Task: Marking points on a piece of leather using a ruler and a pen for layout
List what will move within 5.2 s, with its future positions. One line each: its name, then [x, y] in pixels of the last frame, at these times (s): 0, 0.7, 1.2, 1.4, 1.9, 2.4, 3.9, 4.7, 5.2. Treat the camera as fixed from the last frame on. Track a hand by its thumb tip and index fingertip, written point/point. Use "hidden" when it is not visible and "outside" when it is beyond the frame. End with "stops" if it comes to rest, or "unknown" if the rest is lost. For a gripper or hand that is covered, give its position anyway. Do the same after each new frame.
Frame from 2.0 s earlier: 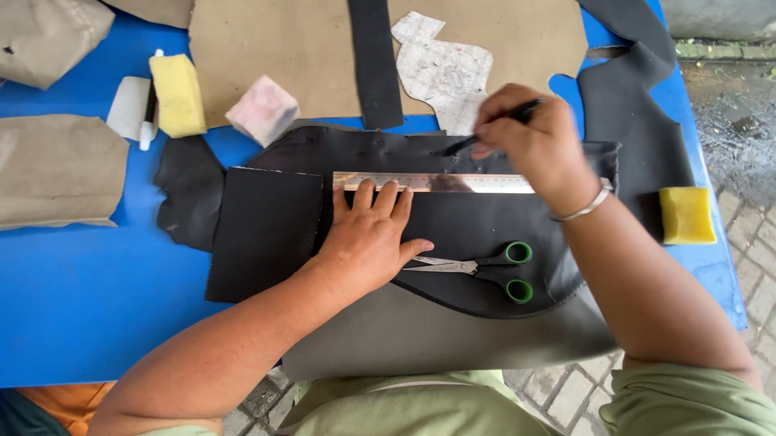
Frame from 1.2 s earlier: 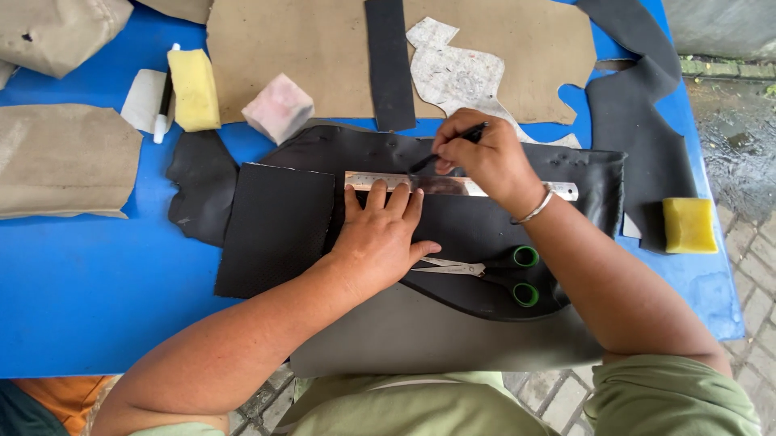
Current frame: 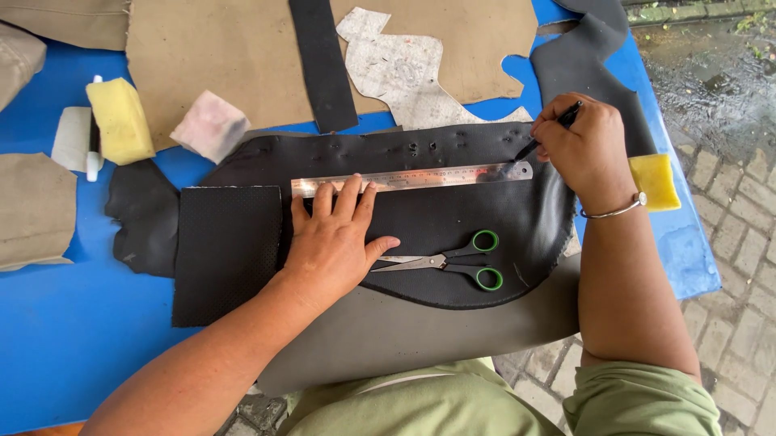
black pen: [547, 132] [334, 153] [340, 159] [394, 150] [519, 136] [543, 136] [522, 150] [499, 178] [505, 166]
left hand: [397, 242]/[369, 186] [394, 251]/[367, 197] [394, 252]/[368, 198] [391, 251]/[368, 199] [389, 252]/[368, 197] [390, 250]/[369, 196] [392, 260]/[369, 204] [369, 214]/[358, 201] [362, 196]/[352, 198]
right hand: [549, 130]/[538, 138] [324, 156]/[322, 155] [334, 155]/[328, 158] [388, 148]/[383, 150] [514, 135]/[506, 132] [539, 135]/[530, 139] [517, 148]/[510, 147] [456, 205]/[454, 178] [464, 188]/[463, 179]

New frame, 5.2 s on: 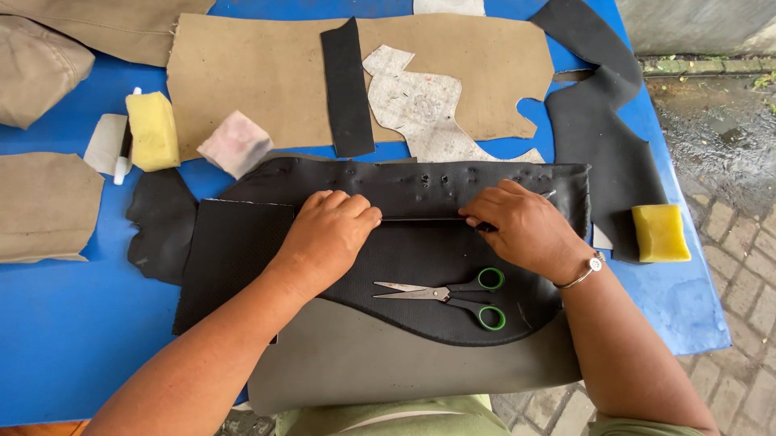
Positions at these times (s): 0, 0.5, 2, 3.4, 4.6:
steel ruler: [418, 220] [417, 208] [412, 207] [417, 206] [418, 201]
black pen: [514, 210] [514, 204] [328, 169] [530, 165] [374, 188]
left hand: [371, 226]/[361, 227] [391, 219]/[393, 196] [420, 271]/[392, 212] stops
right hand: [472, 228]/[471, 219] [472, 211]/[471, 203] [325, 172]/[318, 163] [527, 170]/[520, 167] [378, 192]/[365, 182]

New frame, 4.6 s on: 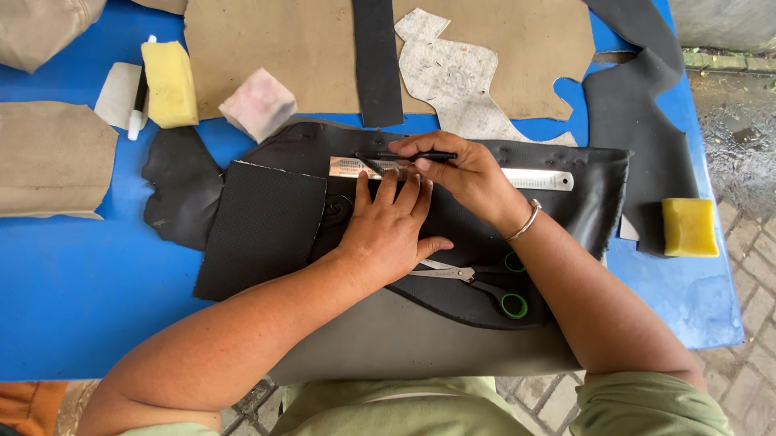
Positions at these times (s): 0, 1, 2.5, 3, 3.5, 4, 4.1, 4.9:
black pen: [412, 156] [545, 141] [493, 159] [538, 150] [558, 140] [449, 153] [452, 151] [519, 148]
left hand: [449, 244]/[428, 185] [445, 243]/[429, 185] [445, 239]/[429, 180] [444, 238]/[427, 180] [445, 236]/[428, 178] [446, 228]/[426, 174] stops
right hand: [416, 160]/[403, 149] [545, 132]/[540, 138] [492, 153]/[481, 153] [540, 141]/[528, 144] [561, 132]/[549, 132] [449, 160]/[441, 155] [452, 157]/[445, 153] [522, 146]/[508, 145]

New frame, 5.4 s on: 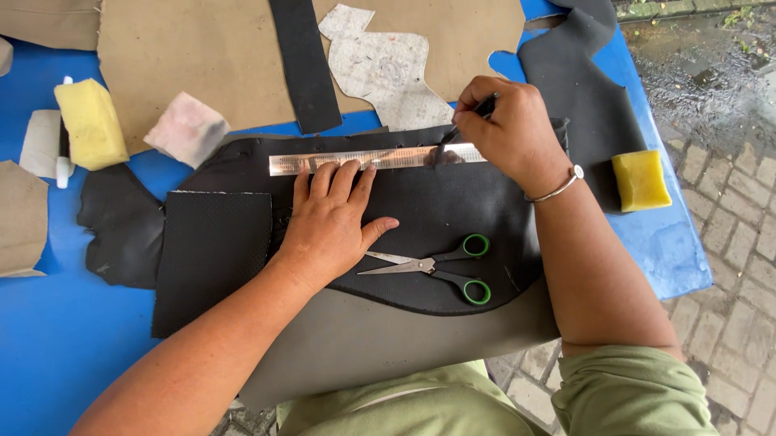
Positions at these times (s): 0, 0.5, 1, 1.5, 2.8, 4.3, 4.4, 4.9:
black pen: [468, 121] [486, 118] [493, 100] [296, 133] [507, 112] [459, 118] [473, 114] [532, 110]
right hand: [467, 115]/[462, 115] [496, 104]/[486, 106] [488, 99]/[483, 101] [293, 137]/[279, 131] [512, 105]/[504, 109] [463, 117]/[447, 111] [479, 112]/[463, 106] [548, 102]/[532, 105]

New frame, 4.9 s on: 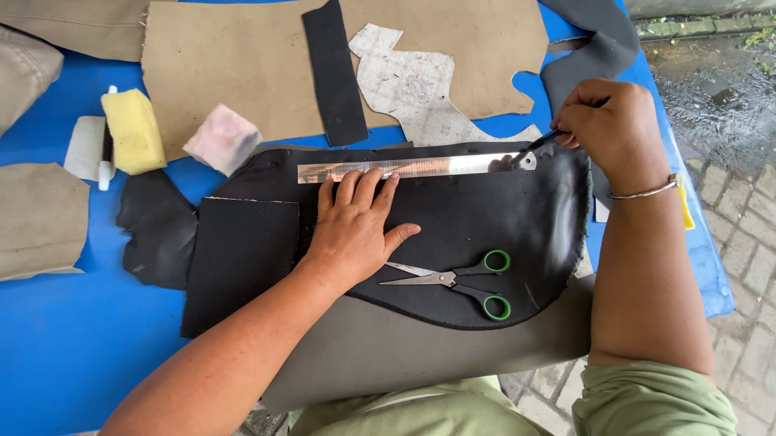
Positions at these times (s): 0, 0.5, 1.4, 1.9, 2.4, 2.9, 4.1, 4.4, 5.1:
black pen: [558, 131] [358, 137] [524, 135] [542, 121] [336, 142] [420, 137] [562, 116] [486, 140] [513, 137]
right hand: [574, 123]/[558, 126] [354, 139]/[342, 131] [529, 129]/[515, 124] [547, 121]/[532, 115] [335, 139]/[322, 136] [420, 135]/[406, 129] [566, 112]/[556, 114] [479, 144]/[472, 143] [509, 136]/[501, 139]

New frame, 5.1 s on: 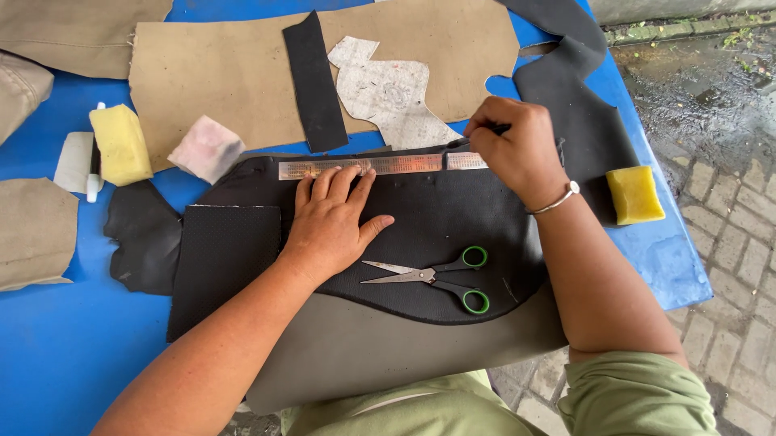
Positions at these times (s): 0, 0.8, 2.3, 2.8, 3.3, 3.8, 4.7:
steel ruler: [394, 165] [402, 168] [391, 178] [389, 181] stops
black pen: [481, 133] [494, 145] [447, 141] [301, 162] [435, 147] [522, 137] [483, 143]
left hand: [389, 218]/[371, 173] [364, 184]/[359, 161] [404, 232]/[378, 183] [406, 237]/[375, 193] [403, 242]/[379, 190] [404, 235]/[377, 183] [371, 190]/[367, 187]
right hand: [478, 133]/[470, 136] [497, 132]/[494, 132] [447, 144]/[435, 140] [297, 163]/[288, 161] [436, 147]/[422, 144] [530, 133]/[514, 136] [485, 142]/[471, 143]

